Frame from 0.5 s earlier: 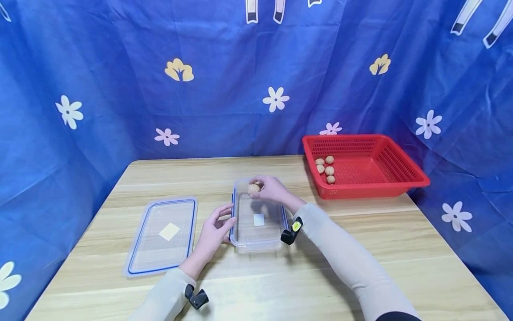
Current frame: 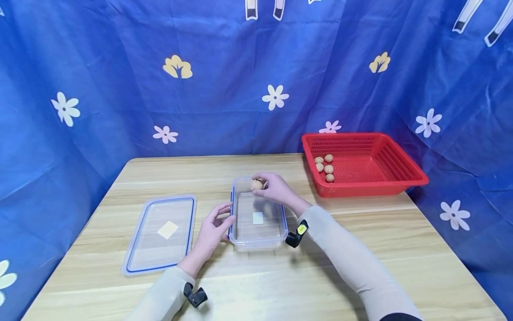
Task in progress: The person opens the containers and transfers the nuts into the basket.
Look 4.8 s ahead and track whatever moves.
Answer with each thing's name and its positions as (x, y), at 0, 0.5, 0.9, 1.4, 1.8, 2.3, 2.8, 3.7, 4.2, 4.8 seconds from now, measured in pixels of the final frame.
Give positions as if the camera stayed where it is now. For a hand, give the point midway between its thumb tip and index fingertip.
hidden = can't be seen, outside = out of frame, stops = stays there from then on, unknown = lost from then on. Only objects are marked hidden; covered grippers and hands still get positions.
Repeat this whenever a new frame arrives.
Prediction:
light brown walnut: (256, 186) (262, 186) (269, 181) (279, 174) (291, 169) (311, 162) (330, 161) (344, 161) (337, 178) (337, 178)
right hand: (239, 187) (244, 186) (251, 181) (262, 173) (275, 168) (295, 161) (314, 159) (330, 158) (334, 159) (325, 160)

